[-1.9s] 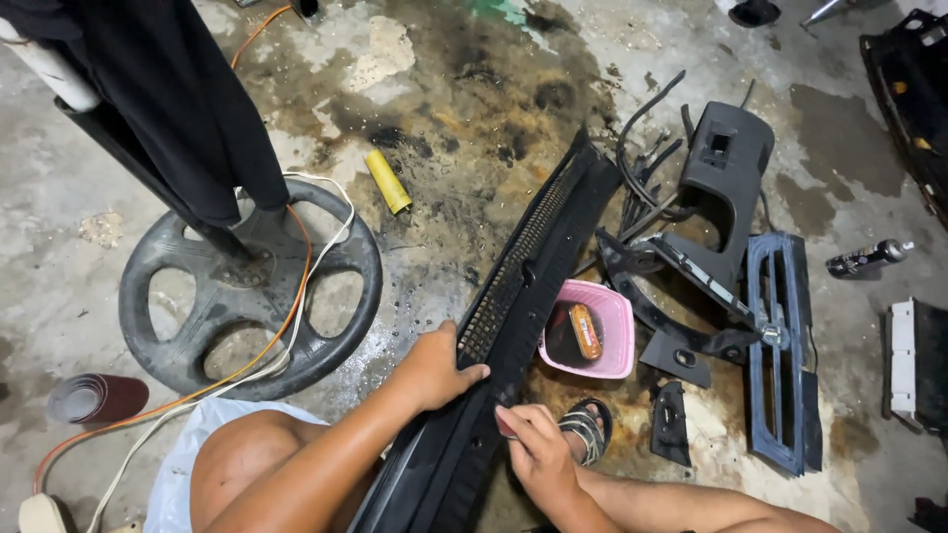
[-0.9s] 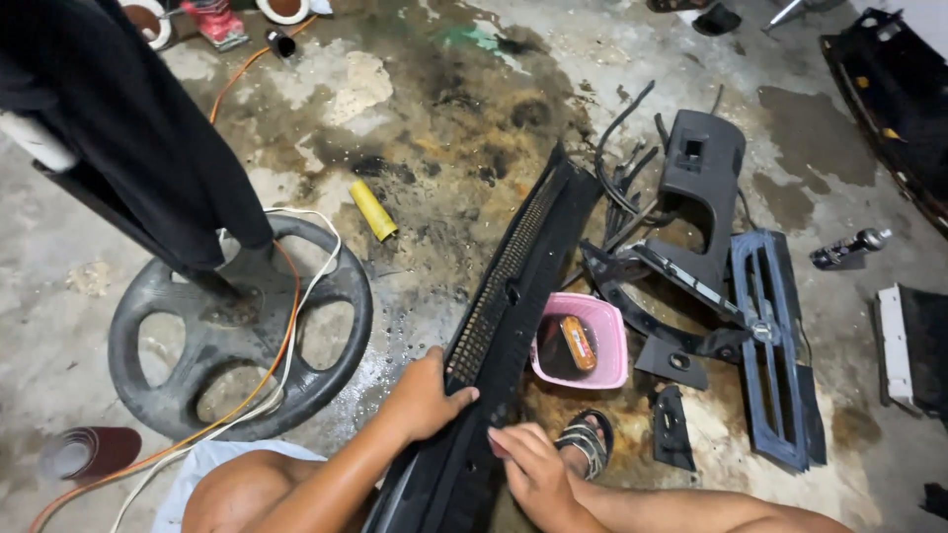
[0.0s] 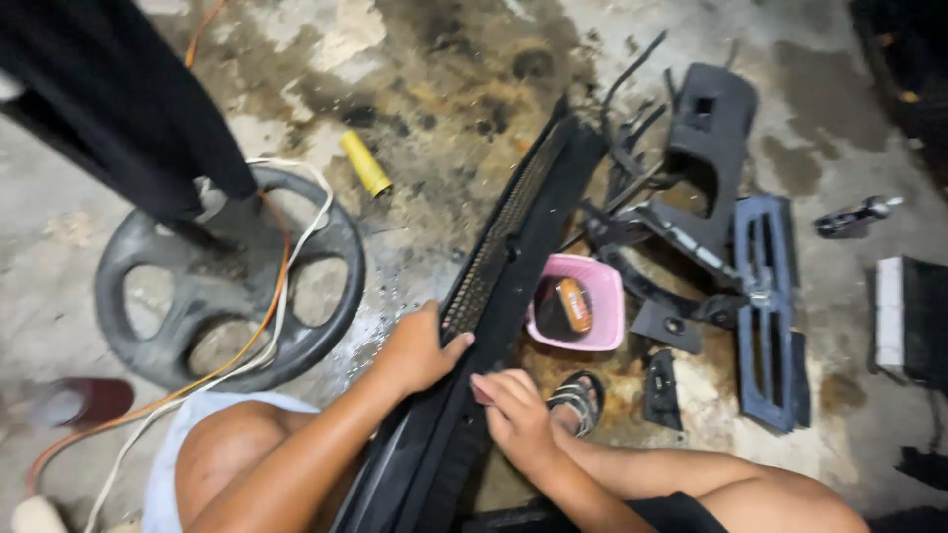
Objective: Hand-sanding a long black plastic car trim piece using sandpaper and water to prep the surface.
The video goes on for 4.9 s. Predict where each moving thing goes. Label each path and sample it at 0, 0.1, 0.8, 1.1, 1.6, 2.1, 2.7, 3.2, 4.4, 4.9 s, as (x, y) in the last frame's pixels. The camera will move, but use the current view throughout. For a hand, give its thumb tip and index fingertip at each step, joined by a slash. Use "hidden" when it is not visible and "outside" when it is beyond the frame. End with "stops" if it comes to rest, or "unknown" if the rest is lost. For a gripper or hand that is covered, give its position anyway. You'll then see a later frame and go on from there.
small reddish-brown sandpaper piece: (481, 391) (493, 402) (491, 397) (499, 393) (502, 380) (509, 382) (502, 380) (497, 385) (518, 395) (509, 382)
left hand: (461, 340)/(438, 327) (460, 339)/(434, 325) (466, 339)/(435, 327) (464, 339)/(435, 328) (466, 340)/(436, 330) (468, 341)/(437, 322) (464, 343)/(438, 329) (461, 346)/(435, 333) (501, 384)/(507, 386) (493, 367)/(501, 361)
right hand: (489, 404)/(475, 379) (501, 415)/(488, 390) (493, 391)/(478, 385) (501, 391)/(487, 385) (495, 386)/(498, 375) (496, 392)/(494, 384) (481, 392)/(494, 381) (478, 393)/(496, 385) (532, 372)/(529, 355) (526, 381)/(528, 396)

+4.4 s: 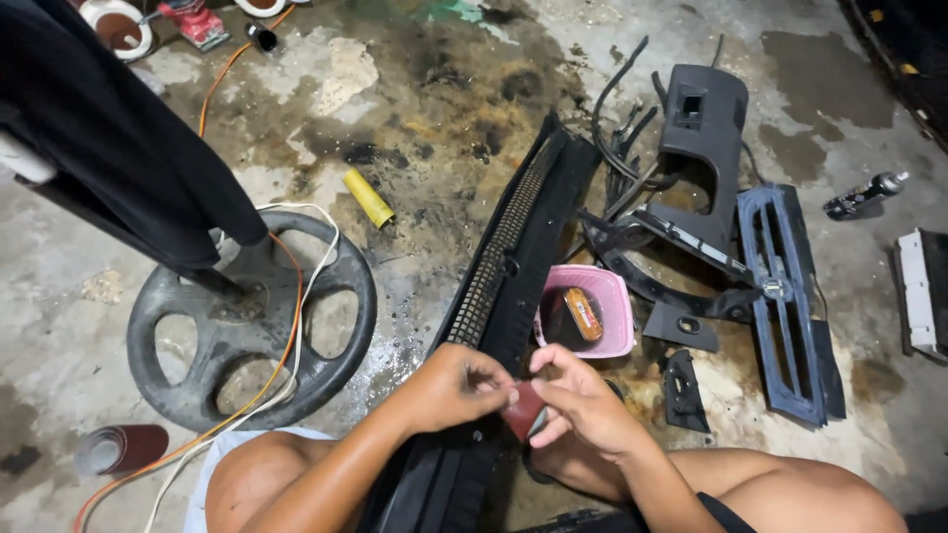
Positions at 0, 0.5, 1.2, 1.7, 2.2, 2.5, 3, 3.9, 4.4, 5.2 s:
small reddish-brown sandpaper piece: (523, 409) (515, 396) (511, 399) (503, 411) (524, 370) (571, 336) (559, 331) (519, 369) (521, 394) (523, 407)
left hand: (505, 398)/(511, 400) (498, 382)/(505, 377) (493, 388)/(505, 379) (493, 384)/(504, 376) (484, 370)/(489, 336) (465, 374)/(416, 317) (459, 362)/(433, 338) (464, 357)/(439, 335) (466, 365)/(435, 312) (470, 367)/(441, 321)
right hand: (536, 385)/(533, 370) (532, 395)/(535, 410) (530, 397)/(523, 380) (521, 412)/(513, 390) (537, 367)/(528, 363) (574, 327)/(575, 322) (566, 320)/(568, 314) (513, 375)/(505, 367) (512, 407)/(511, 394) (507, 416)/(518, 412)

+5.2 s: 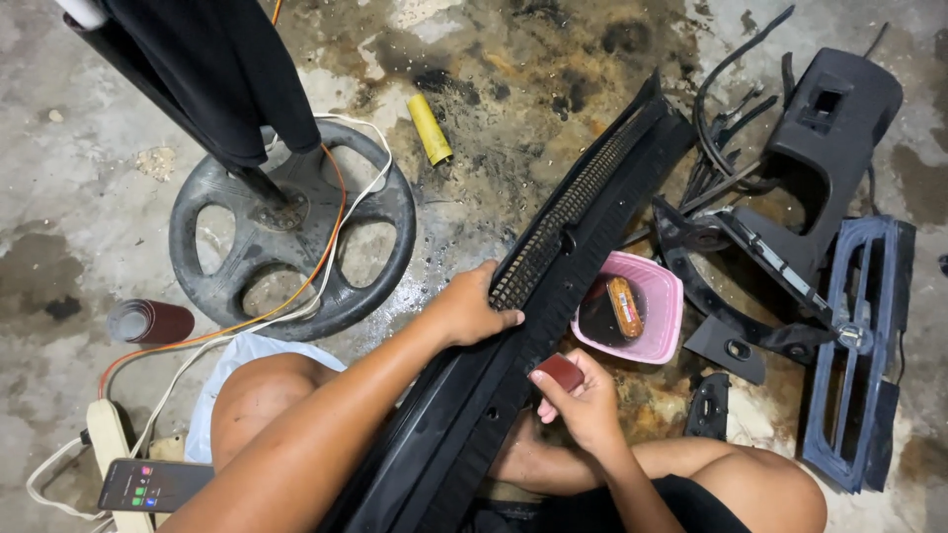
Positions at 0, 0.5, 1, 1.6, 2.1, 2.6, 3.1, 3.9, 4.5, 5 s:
small reddish-brown sandpaper piece: (558, 375) (553, 370) (543, 362) (544, 356) (551, 374) (543, 364) (545, 380) (540, 370) (539, 373) (557, 380)
left hand: (512, 320)/(491, 265) (510, 318)/(496, 276) (511, 320)/(494, 284) (514, 318)/(496, 284) (511, 322)/(493, 282) (509, 321)/(493, 288) (510, 325)/(494, 296) (511, 324)/(490, 279) stops
right hand: (540, 379)/(552, 378) (534, 375)/(545, 375) (525, 370)/(537, 369) (524, 364)/(536, 364) (530, 381)/(545, 382) (525, 367)/(533, 362) (532, 380)/(542, 376) (521, 371)/(524, 366) (523, 369)/(528, 368) (536, 376)/(542, 375)

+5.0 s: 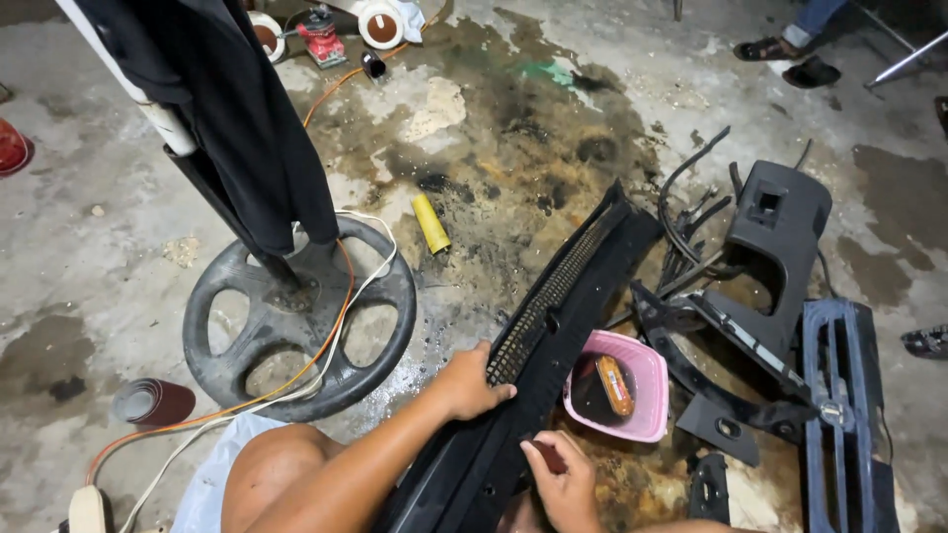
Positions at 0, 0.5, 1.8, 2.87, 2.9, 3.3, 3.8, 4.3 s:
small reddish-brown sandpaper piece: (547, 455) (536, 438) (541, 439) (542, 444) (537, 441) (535, 439) (548, 464) (531, 451)
right hand: (526, 450)/(532, 450) (516, 437)/(521, 430) (520, 438)/(527, 429) (520, 443)/(529, 434) (518, 440)/(525, 430) (517, 437)/(520, 431) (525, 452)/(535, 447) (514, 443)/(515, 433)

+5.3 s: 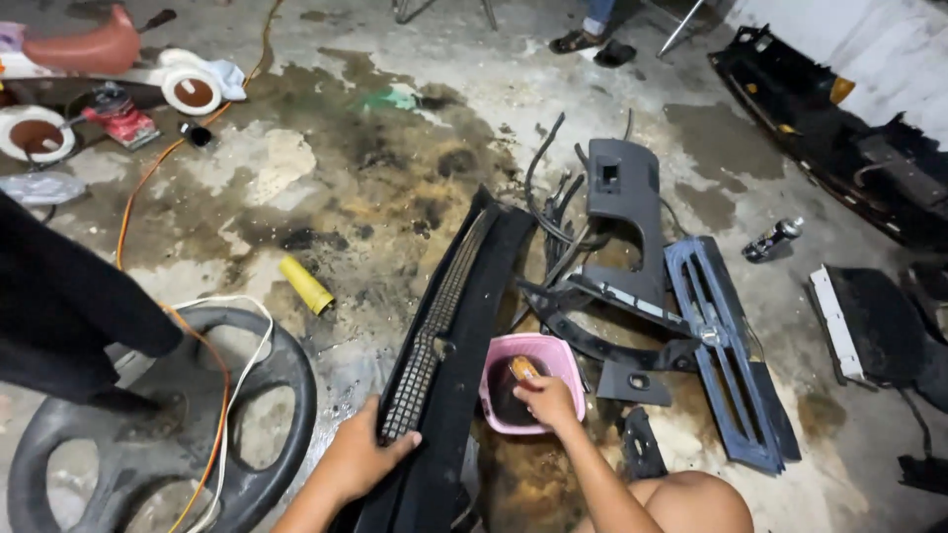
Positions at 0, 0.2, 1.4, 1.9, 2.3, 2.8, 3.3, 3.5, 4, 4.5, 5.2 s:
long black plastic car cowl trim: (424, 420) (428, 413) (437, 405) (438, 399) (439, 398) (430, 412) (434, 412) (431, 415) (432, 420) stops
small reddish-brown sandpaper piece: (527, 395) (524, 397) (478, 422) (457, 453) (467, 432) (486, 460) (479, 458) (470, 453) (470, 453) (475, 456) (461, 461)
left hand: (410, 442)/(387, 415) (414, 438)/(391, 410) (424, 424)/(403, 411) (429, 406)/(407, 402) (420, 406)/(398, 395) (425, 424)/(396, 404) (424, 428)/(396, 407) (423, 429)/(395, 407) (424, 436)/(394, 415) stops
right hand: (519, 393)/(521, 391) (523, 407)/(521, 402) (475, 430)/(475, 430) (463, 465)/(447, 461) (481, 443)/(465, 433) (477, 466)/(469, 459) (461, 464)/(462, 460) (452, 462)/(452, 451) (451, 470)/(456, 453) (456, 468)/(463, 468) (444, 470)/(447, 467)

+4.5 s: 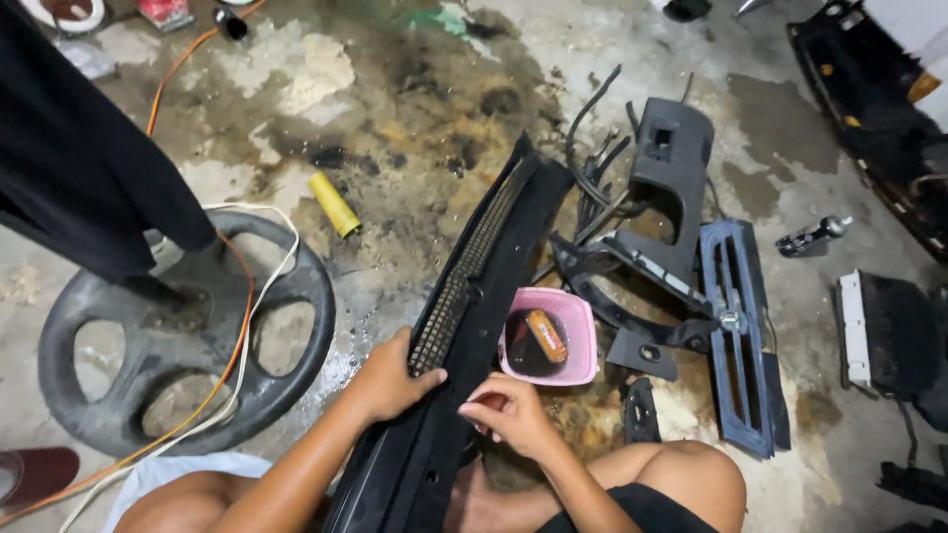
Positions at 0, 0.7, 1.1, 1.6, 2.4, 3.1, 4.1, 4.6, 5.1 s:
small reddish-brown sandpaper piece: (486, 403) (472, 405) (489, 410) (478, 401) (482, 403) (478, 406) (534, 395) (499, 387) (501, 406)
left hand: (436, 378)/(414, 350) (434, 381)/(409, 346) (448, 371)/(421, 343) (448, 370)/(421, 342) (442, 366)/(418, 343) (447, 372)/(419, 347) (434, 378)/(407, 351) (495, 412)/(494, 391) (465, 406)/(496, 392)
right hand: (466, 411)/(473, 412) (455, 410)/(458, 409) (471, 411)/(475, 406) (459, 404)/(463, 397) (459, 407)/(459, 403) (458, 413)/(459, 408) (534, 370)/(528, 378) (500, 377)/(495, 386) (505, 403)/(494, 396)

